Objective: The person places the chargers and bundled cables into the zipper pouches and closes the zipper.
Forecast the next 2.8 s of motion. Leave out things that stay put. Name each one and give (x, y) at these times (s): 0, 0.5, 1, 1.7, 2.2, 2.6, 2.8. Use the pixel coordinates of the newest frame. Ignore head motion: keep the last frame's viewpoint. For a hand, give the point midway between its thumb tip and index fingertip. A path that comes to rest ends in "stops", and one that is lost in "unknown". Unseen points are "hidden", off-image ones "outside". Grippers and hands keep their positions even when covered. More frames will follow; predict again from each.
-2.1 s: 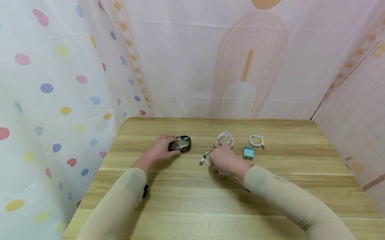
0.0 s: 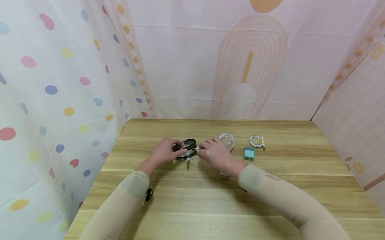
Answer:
black zipper pouch with clear lid: (185, 149) (188, 152) (190, 155) (191, 155) (189, 153) stops
right hand: (190, 154) (190, 155) (190, 155) (188, 158) (197, 153) (202, 150) (205, 149)

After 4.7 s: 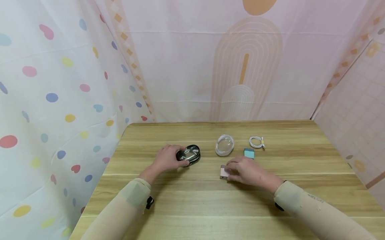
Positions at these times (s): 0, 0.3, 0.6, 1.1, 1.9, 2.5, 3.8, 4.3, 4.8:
pink charger: (225, 172) (225, 172) (225, 172) (225, 172) (225, 172) (223, 172) (207, 158) (202, 156) (201, 156)
right hand: (217, 173) (217, 174) (217, 174) (217, 174) (217, 173) (215, 173) (199, 158) (195, 156) (194, 155)

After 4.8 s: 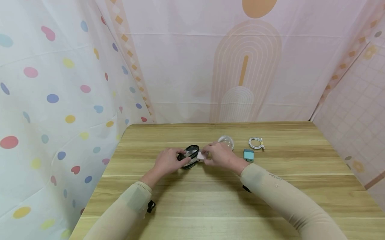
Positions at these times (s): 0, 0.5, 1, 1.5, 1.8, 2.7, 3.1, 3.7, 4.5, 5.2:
pink charger: (200, 157) (196, 159) (193, 159) (191, 157) (191, 155) (192, 155) (194, 154) (192, 155) stops
right hand: (194, 156) (190, 158) (186, 151) (184, 147) (186, 148) (198, 151) (198, 149) (187, 144) (186, 148) (188, 154)

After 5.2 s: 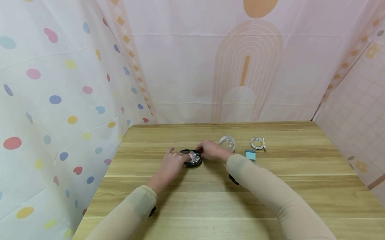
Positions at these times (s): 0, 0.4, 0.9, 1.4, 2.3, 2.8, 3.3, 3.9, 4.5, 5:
right hand: (190, 154) (191, 159) (192, 159) (192, 158) (193, 160) (192, 161) (190, 154) (191, 158) (191, 158) (191, 162)

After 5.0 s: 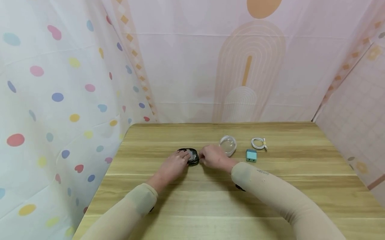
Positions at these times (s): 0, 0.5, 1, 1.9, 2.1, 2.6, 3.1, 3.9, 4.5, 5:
left hand: (181, 159) (183, 162) (183, 161) (182, 164) (180, 165) stops
right hand: (192, 161) (193, 153) (193, 154) (192, 154) (191, 153) (192, 156) (192, 158) (191, 158) stops

